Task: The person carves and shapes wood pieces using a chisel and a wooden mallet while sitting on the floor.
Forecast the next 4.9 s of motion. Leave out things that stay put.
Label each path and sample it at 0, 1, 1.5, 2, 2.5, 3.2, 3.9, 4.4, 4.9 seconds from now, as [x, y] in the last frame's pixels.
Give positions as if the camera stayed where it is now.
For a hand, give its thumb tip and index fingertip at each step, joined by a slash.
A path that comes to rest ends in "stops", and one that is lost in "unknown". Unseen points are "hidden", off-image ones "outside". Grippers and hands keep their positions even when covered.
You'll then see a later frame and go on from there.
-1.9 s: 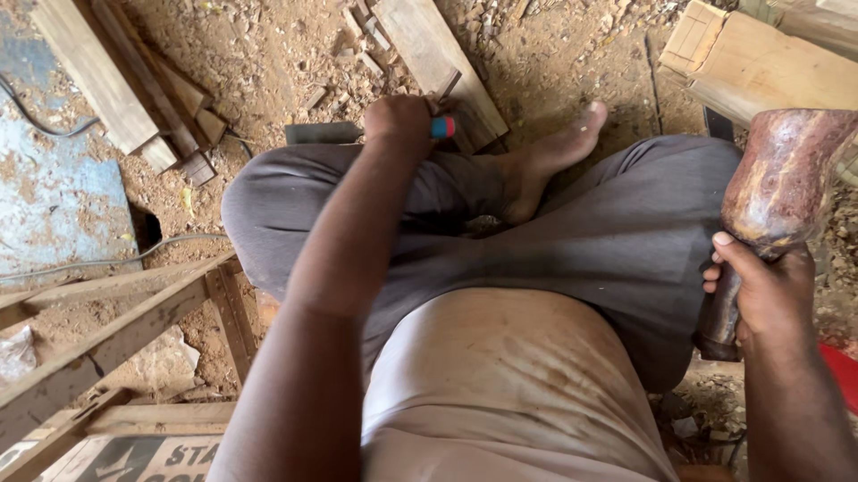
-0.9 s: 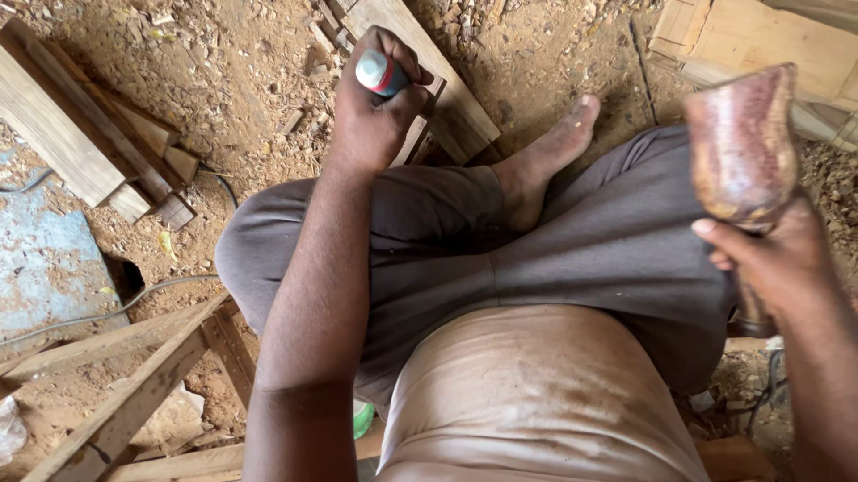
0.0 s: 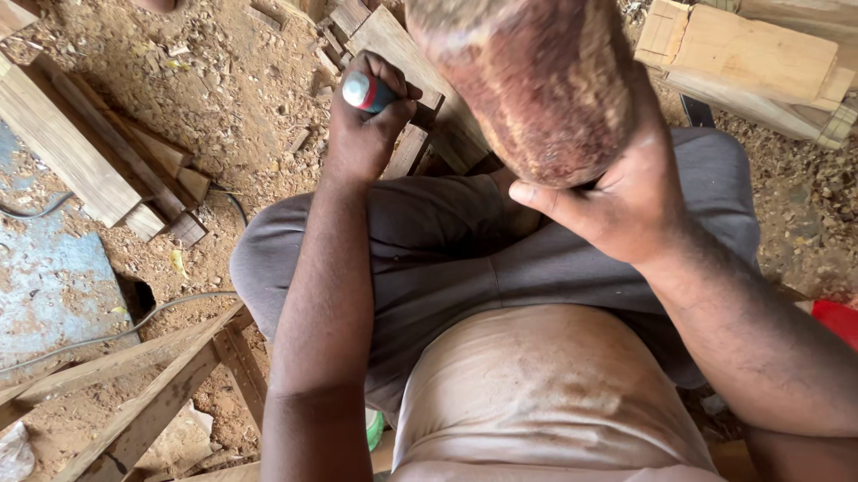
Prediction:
wooden mallet: [536, 87] [443, 63] [552, 136] [642, 159] [619, 159] [356, 63] [437, 101] [578, 74] [458, 52]
chisel with blue and red handle: [373, 95] [377, 104] [379, 108] [367, 84] [369, 80] hidden hidden [397, 90] [399, 114]
left hand: [409, 111]/[395, 90] [419, 91]/[417, 69] [405, 100]/[404, 90] [413, 77]/[380, 72] [414, 83]/[386, 78] [393, 107]/[390, 92] [417, 120]/[411, 92] [441, 90]/[414, 81] [427, 117]/[411, 85]
right hand: [517, 195]/[571, 68] [486, 144]/[523, 23] [557, 209]/[578, 128] [634, 221]/[650, 174] [608, 225]/[639, 169] [444, 116]/[435, 13] [500, 148]/[507, 55] [544, 174]/[615, 55] [513, 119]/[547, 11]

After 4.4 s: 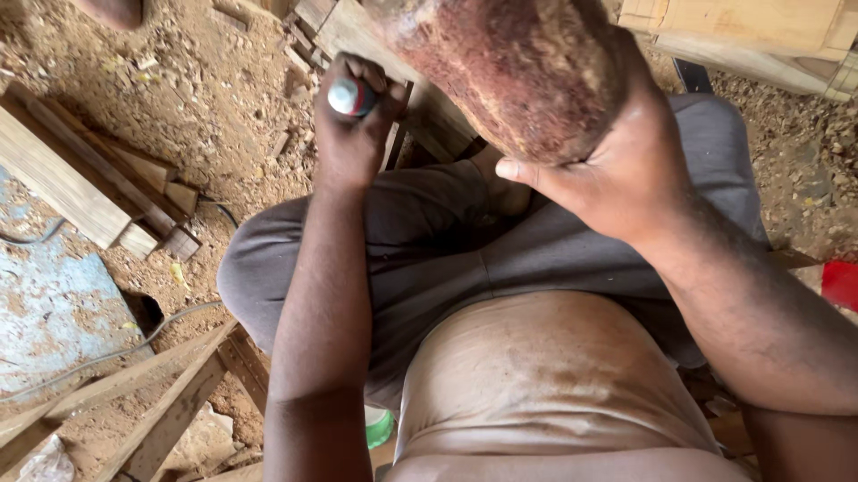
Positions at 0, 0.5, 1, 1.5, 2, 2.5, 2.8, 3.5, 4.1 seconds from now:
wooden mallet: [516, 74] [399, 61] [385, 64] [378, 76] [438, 108] [711, 130] [703, 105] [728, 114] [732, 115]
chisel with blue and red handle: [355, 99] [367, 120] [371, 122] [364, 125] [369, 118] [376, 107] [327, 90] [407, 135] [408, 144]
small wood block: [393, 145] [393, 145] [393, 145] [393, 145] [393, 145] [393, 145] [393, 145] [435, 156] [436, 158]
left hand: [401, 93]/[371, 89] [396, 120]/[376, 89] [400, 128]/[395, 108] [397, 113]/[396, 92] [413, 112]/[401, 103] [407, 108]/[395, 79] [365, 103]/[336, 70] [425, 147]/[394, 122] [443, 153]/[392, 128]
right hand: [497, 176]/[550, 52] [466, 121]/[481, 11] [420, 116]/[443, 12] [422, 101]/[408, 17] [488, 147]/[501, 52] [682, 186]/[703, 150] [685, 150]/[694, 124] [707, 153]/[714, 142] [711, 158]/[719, 146]

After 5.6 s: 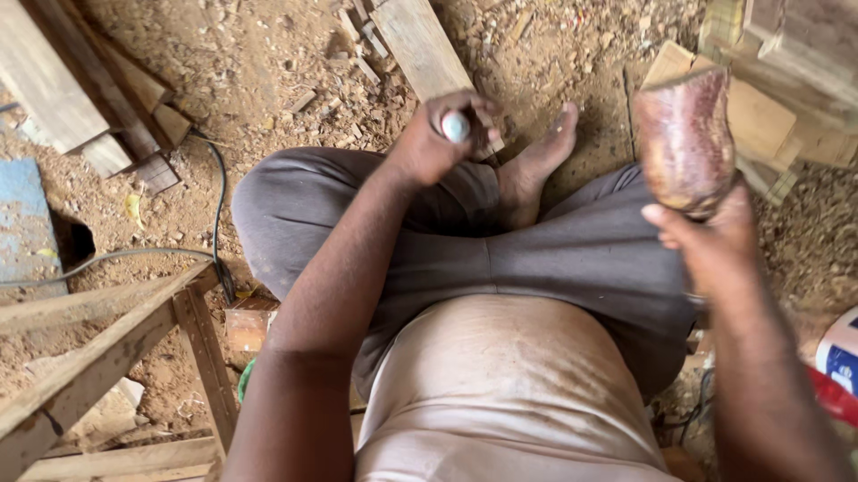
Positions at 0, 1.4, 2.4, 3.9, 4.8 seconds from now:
wooden mallet: [686, 150] [727, 97] [711, 201] [644, 97] [705, 209]
chisel with blue and red handle: [457, 127] [427, 104] [411, 99] [548, 78] [491, 36]
left hand: [493, 142]/[497, 117] [462, 114]/[459, 90] [443, 97]/[438, 66] [562, 97]/[548, 87] [501, 21]/[500, 40]
right hand: [650, 206]/[687, 157] [657, 188]/[674, 154] [687, 238]/[694, 232] [638, 165]/[663, 139] [677, 272]/[685, 257]

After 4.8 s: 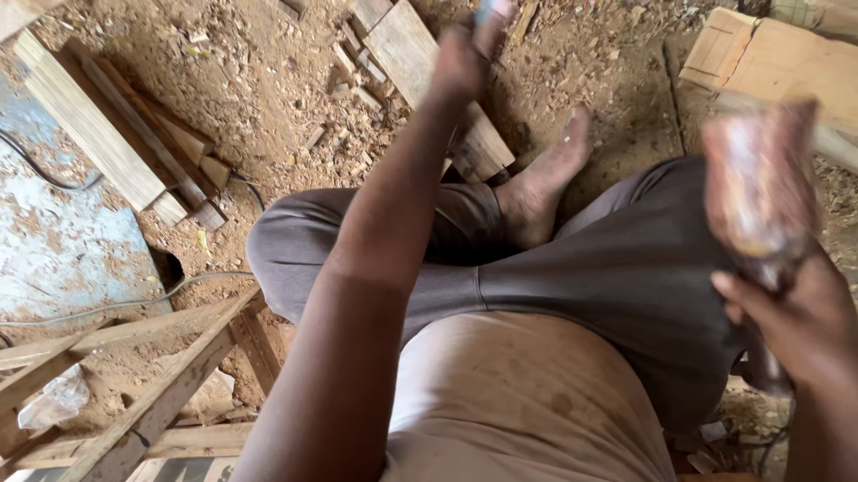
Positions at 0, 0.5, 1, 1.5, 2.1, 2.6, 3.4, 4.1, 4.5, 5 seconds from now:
wooden mallet: [761, 201] [806, 207] [781, 199] [790, 197] [765, 194] [768, 182] [793, 170] [793, 148] [655, 89] [439, 102]
chisel with blue and red handle: [483, 24] [403, 157] [418, 169] [396, 139] [429, 160] [409, 134] [335, 81] [374, 94] [364, 111] [374, 102]
small wood block: [428, 175] [428, 175] [437, 149] [429, 168] [447, 141] [422, 159] stops
left hand: [486, 9]/[498, 23] [443, 173]/[419, 122] [446, 181]/[416, 141] [425, 148]/[395, 117] [456, 176]/[421, 142] [426, 155]/[411, 141] [372, 82]/[363, 74] [417, 93]/[399, 104] [412, 103]/[386, 116] [422, 110]/[409, 102]
right hand: [719, 280]/[735, 259] [752, 257]/[764, 253] [733, 251]/[748, 244] [745, 246]/[755, 242] [730, 245]/[741, 237] [731, 233]/[732, 228] [764, 218]/[765, 230] [759, 201]/[773, 202] [598, 168]/[639, 83] [426, 154]/[412, 31]

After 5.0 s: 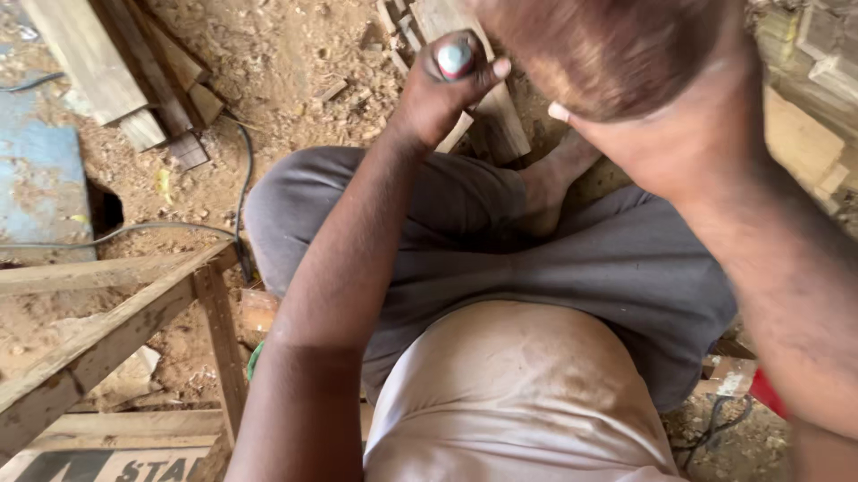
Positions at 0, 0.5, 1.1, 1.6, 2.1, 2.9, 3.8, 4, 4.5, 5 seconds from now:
wooden mallet: [610, 51] [528, 41] [561, 62] [687, 100] [709, 100] [588, 63] [555, 37] [670, 18] [730, 103] [627, 161]
chisel with blue and red handle: [453, 63] [456, 75] [453, 69] [476, 49] [479, 47] [480, 58] [475, 73] [484, 56] [583, 211] [583, 211]
left hand: [502, 82]/[483, 73] [503, 71]/[481, 55] [492, 76]/[482, 60] [527, 49]/[493, 62] [529, 54]/[499, 67] [521, 69]/[506, 63] [528, 72]/[508, 61] [529, 66]/[499, 75] [609, 234]/[611, 202] [475, 23]/outside
right hand: [562, 103]/outside [602, 104]/outside [563, 149]/[633, 18] [621, 173]/[672, 104] [629, 163]/[674, 112] [613, 101]/[661, 42] [632, 79]/[644, 6] [609, 100]/[626, 18] [674, 212]/[664, 194] [619, 235]/[592, 215]

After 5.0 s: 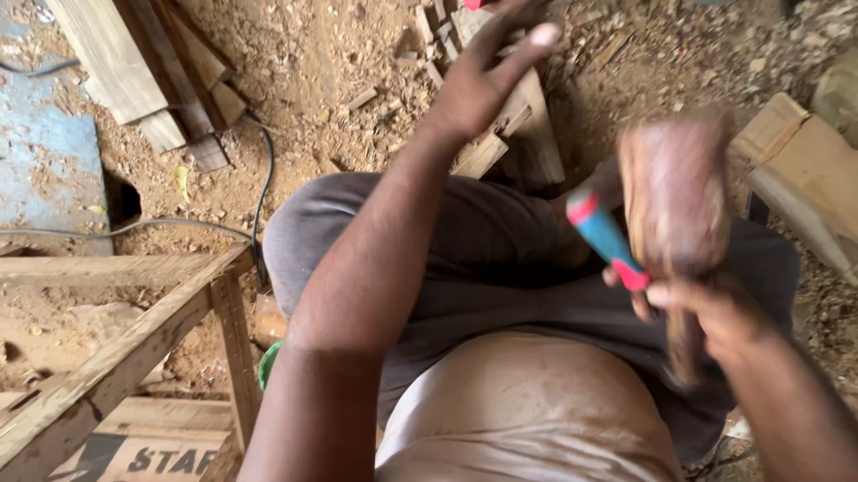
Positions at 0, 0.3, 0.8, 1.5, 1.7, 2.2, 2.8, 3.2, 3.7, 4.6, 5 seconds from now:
wooden mallet: [676, 214] [775, 331] [753, 331] [722, 330] [729, 350] [714, 344] [704, 339] [668, 315] [706, 229] [651, 98] [652, 101]
chisel with blue and red handle: [619, 257] [710, 363] [689, 352] [660, 337] [667, 353] [653, 344] [649, 319] [546, 96] [527, 138] [518, 109] [520, 101]
small wood block: [481, 157] [480, 164] [477, 174] [474, 188] [507, 183] [509, 172] [521, 167] [521, 167] hidden hidden hidden
left hand: [542, 49]/[523, 11] [526, 133]/[489, 118] [532, 229]/[499, 198] [471, 186]/[444, 157] [483, 185]/[459, 158] [480, 175]/[466, 154] [665, 292]/[655, 276] [595, 117]/[584, 101] [583, 159]/[591, 123] [540, 125]/[546, 95] [543, 119]/[550, 88]
right hand: [657, 292]/[627, 261] [678, 288]/[679, 270] [606, 90]/[604, 87] [681, 366]/[663, 337] [684, 388]/[668, 353] [673, 379]/[660, 346] [668, 385]/[653, 340] [644, 370]/[642, 335] [649, 310]/[741, 236] [650, 194]/[748, 111] [646, 201]/[742, 112]

